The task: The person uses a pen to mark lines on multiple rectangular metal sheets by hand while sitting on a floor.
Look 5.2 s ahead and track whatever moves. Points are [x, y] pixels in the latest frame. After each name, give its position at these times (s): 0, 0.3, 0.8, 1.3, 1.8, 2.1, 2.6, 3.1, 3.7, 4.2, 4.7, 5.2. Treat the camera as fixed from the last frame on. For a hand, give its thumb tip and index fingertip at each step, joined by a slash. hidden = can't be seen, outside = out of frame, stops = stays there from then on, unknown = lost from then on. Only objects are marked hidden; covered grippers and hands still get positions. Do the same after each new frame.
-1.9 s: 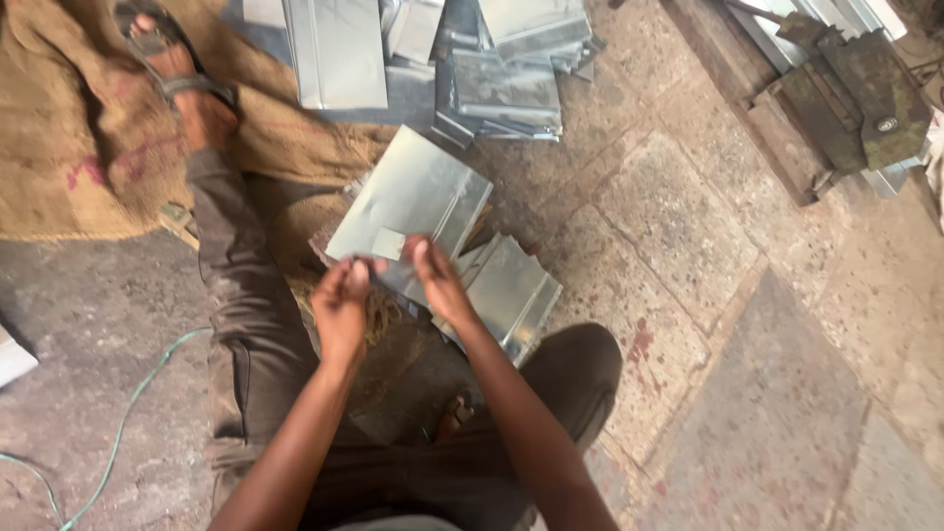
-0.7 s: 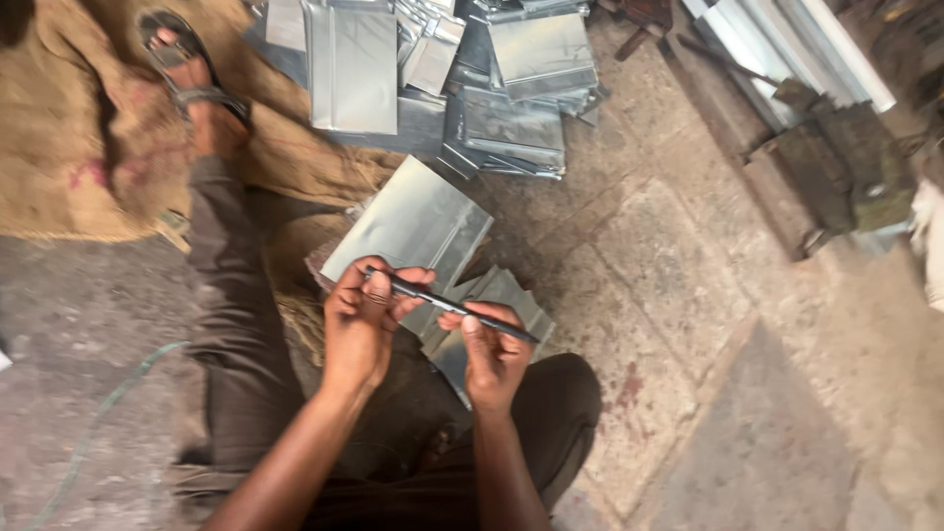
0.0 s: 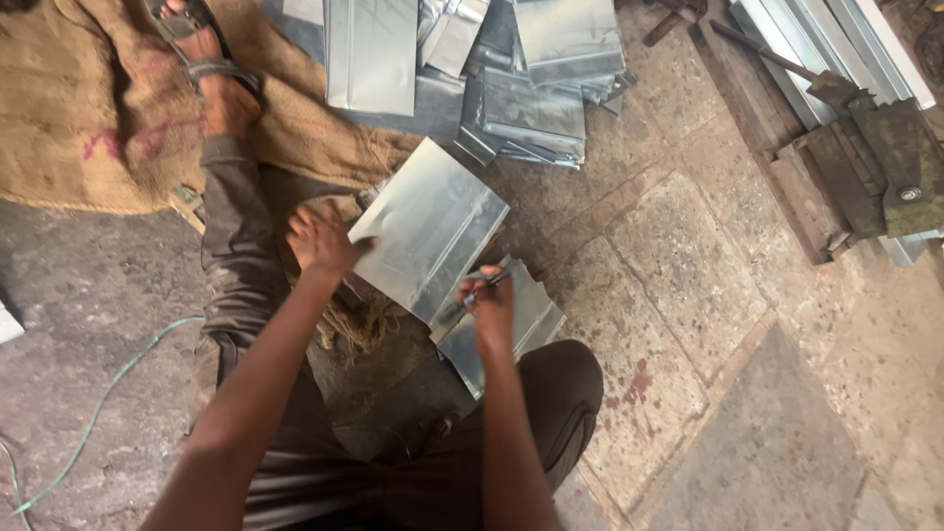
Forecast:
large rectangular metal sheet: [428, 229] [433, 227] [413, 200] [426, 192] stops
black marker pen: [481, 289] [480, 282] [416, 269] [408, 277] [406, 266] [410, 266] [411, 266] [416, 268] [412, 267] [411, 265] [450, 237] [423, 216]
left hand: [377, 238]/[324, 202] [374, 241]/[348, 243] [375, 247]/[363, 254] [384, 282]/[371, 256] [375, 277]/[372, 262] [374, 274]/[373, 262] [373, 271]/[366, 253] [378, 272]/[371, 252] [378, 273]/[370, 252] [373, 290]/[389, 264] [388, 306]/[396, 264] [390, 306]/[398, 263]
right hand: [478, 281]/[479, 273] [452, 286]/[468, 284] [403, 279]/[412, 251] [397, 277]/[395, 259] [395, 275]/[397, 247] [397, 274]/[400, 248] [398, 273]/[398, 250] [398, 272]/[400, 254] [397, 272]/[398, 251] [402, 271]/[397, 251] [454, 226]/[455, 191] [397, 222]/[391, 227]

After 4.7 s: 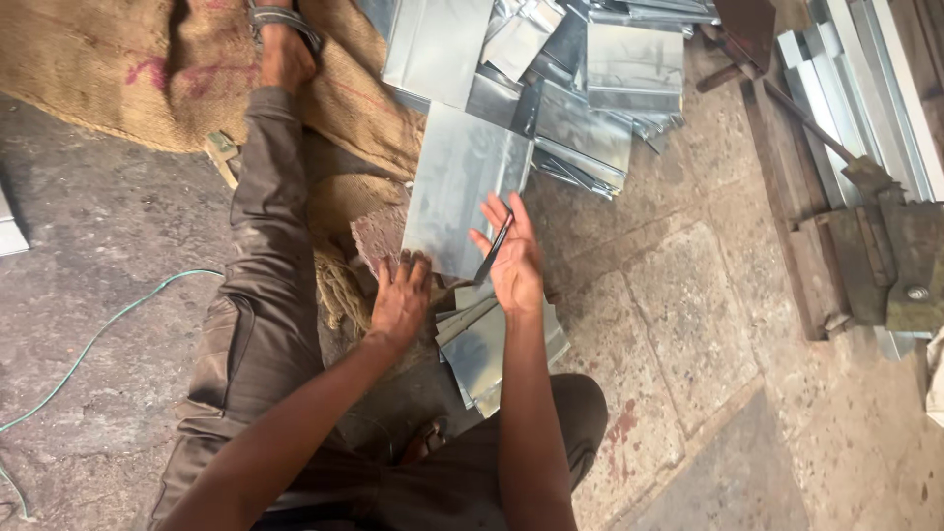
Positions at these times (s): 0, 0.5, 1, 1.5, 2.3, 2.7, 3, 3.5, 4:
black marker pen: [494, 248] [461, 213] [455, 216] [461, 219] [450, 202] [456, 217] [452, 218] [468, 223] [478, 231]
right hand: [503, 239]/[507, 200] [434, 215]/[426, 218] [426, 222]/[422, 224] [431, 228]/[429, 227] [430, 222]/[432, 223] [430, 234]/[425, 225] [424, 234]/[420, 225] [442, 238]/[438, 229] [447, 244]/[445, 237]

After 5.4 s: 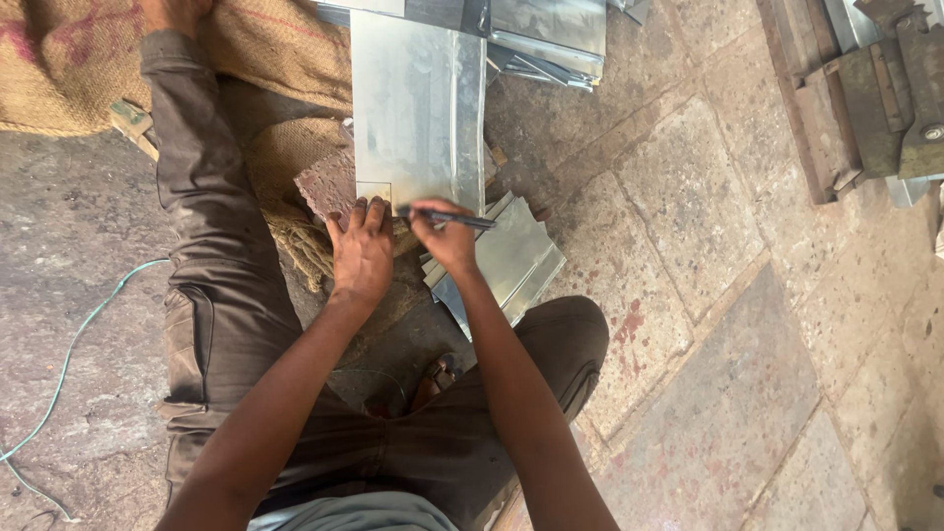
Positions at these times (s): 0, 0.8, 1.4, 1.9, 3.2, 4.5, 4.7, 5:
large rectangular metal sheet: [419, 114] [418, 109] [415, 111] [415, 111] [390, 124] [397, 119] stops
black marker pen: [445, 217] [439, 205] [431, 215] [472, 223] [477, 259] [453, 266] stops
small square metal template: [373, 196] [372, 192] [370, 192] [371, 198] [423, 219] stops
left hand: [375, 242]/[383, 211] [374, 238]/[381, 207] [373, 237]/[380, 207] [370, 231]/[376, 198] [426, 196]/[428, 195] [420, 236]/[430, 205] stops
right hand: [411, 215]/[409, 205] [405, 195]/[408, 184] [402, 203]/[405, 189] [438, 205]/[440, 193] [450, 232]/[467, 227] [432, 235]/[452, 227] stops

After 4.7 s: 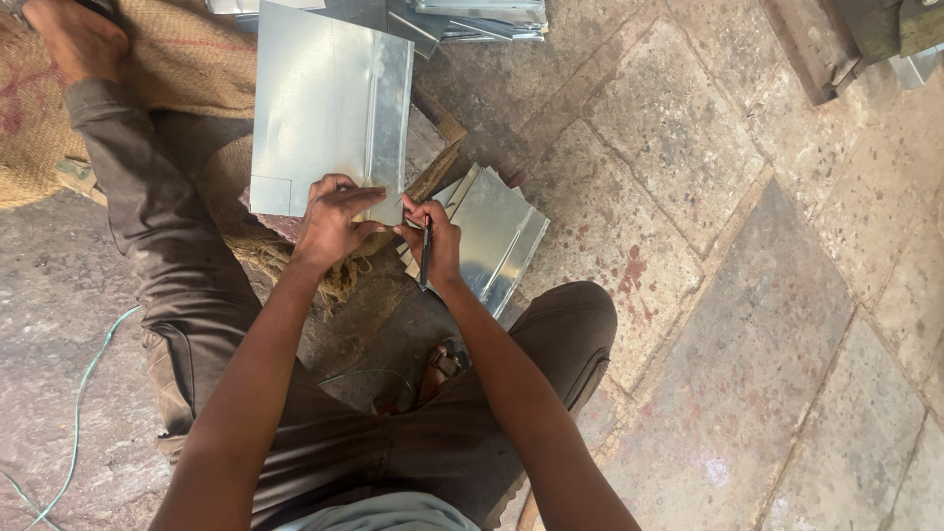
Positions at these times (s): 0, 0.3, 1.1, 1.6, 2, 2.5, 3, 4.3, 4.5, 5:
black marker pen: [426, 252] [425, 250] [417, 250] [417, 252] [427, 241] [420, 159] [413, 158] [418, 163] [419, 163] [444, 158]
left hand: [381, 231]/[383, 197] [383, 230]/[383, 197] [380, 230]/[377, 213] [379, 227]/[378, 213] [370, 237]/[378, 223] [381, 249]/[377, 208] [386, 245]/[375, 206] [389, 246]/[379, 213] [390, 248]/[379, 214] [380, 256]/[381, 219]
right hand: [397, 225]/[414, 216] [399, 223]/[414, 216] [399, 222]/[414, 215] [401, 223]/[416, 224] [411, 211]/[421, 209] [396, 176]/[392, 167] [388, 177]/[384, 170] [393, 182]/[389, 172] [393, 182]/[390, 173] [426, 183]/[423, 177]

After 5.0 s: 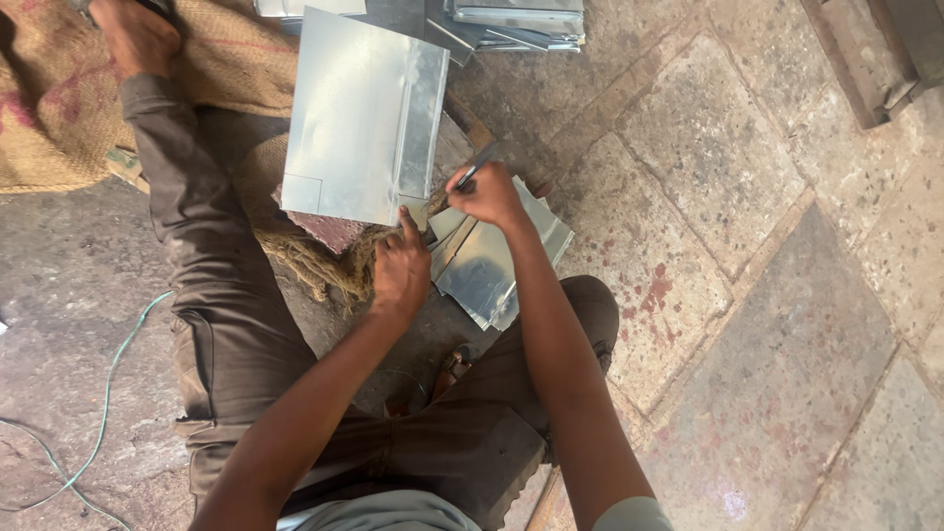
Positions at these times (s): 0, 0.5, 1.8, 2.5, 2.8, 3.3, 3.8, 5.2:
large rectangular metal sheet: [364, 119] [363, 126] [365, 123] [364, 119] [365, 118] [365, 118] [366, 115] [436, 169]
black marker pen: [472, 171] [397, 165] [407, 141] [399, 166] [396, 167] [412, 137] [494, 120] [562, 133]
small square metal template: [411, 212] [407, 219] [412, 212] [410, 218] [410, 217] [413, 210] [415, 210] [249, 204]
left hand: [403, 262]/[407, 226] [408, 264]/[405, 222] [408, 267]/[405, 228] [410, 263]/[406, 222] [409, 264]/[407, 226] [407, 263]/[404, 226] [410, 253]/[409, 219] [226, 212]/[235, 216]
right hand: [452, 194]/[450, 188] [394, 212]/[390, 204] [398, 182]/[397, 175] [401, 203]/[392, 198] [401, 206]/[392, 199] [403, 178]/[401, 171] [463, 121]/[460, 111] [533, 128]/[551, 119]

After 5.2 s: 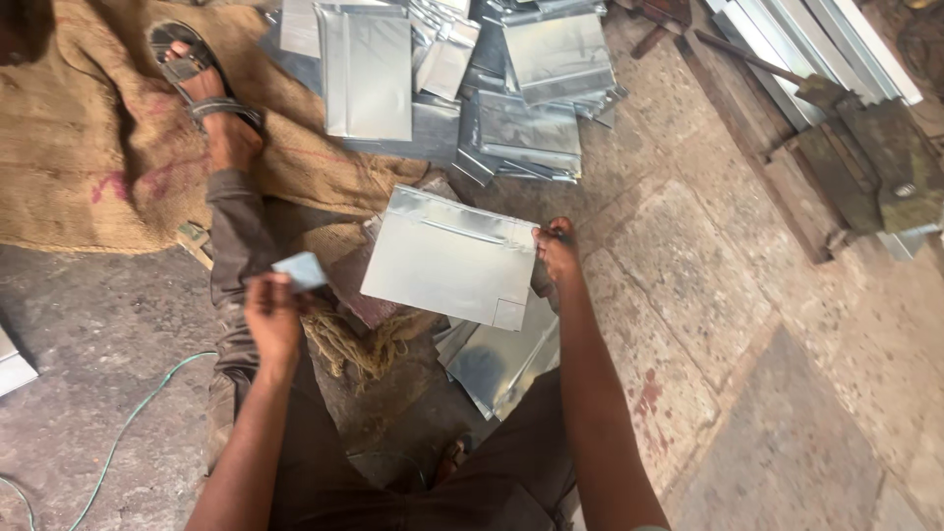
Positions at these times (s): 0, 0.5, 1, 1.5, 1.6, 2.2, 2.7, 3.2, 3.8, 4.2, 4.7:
large rectangular metal sheet: [450, 258] [430, 247] [432, 249] [438, 247] stops
black marker pen: [556, 235] [432, 281] [410, 301] [407, 304] [407, 303] [408, 304] [408, 305] [408, 305] [434, 293] [430, 295] [424, 293]
small square metal template: [299, 271] [369, 294] [373, 285] stops
left hand: [280, 276]/[285, 281] [354, 290]/[347, 290] [353, 286]/[349, 280] [364, 294]/[356, 278] [362, 294]/[356, 279] [361, 296]/[357, 281] [363, 295]/[357, 273] [368, 298]/[366, 270] [368, 308]/[377, 286] stops
right hand: [532, 230]/[547, 223] [436, 282]/[435, 267] [384, 307]/[392, 271] [383, 301]/[403, 292] [382, 301]/[405, 294] [383, 298]/[406, 295] [383, 297]/[407, 294] [384, 298]/[406, 295] [416, 279]/[412, 273] [410, 283]/[411, 273] [406, 283]/[406, 271]

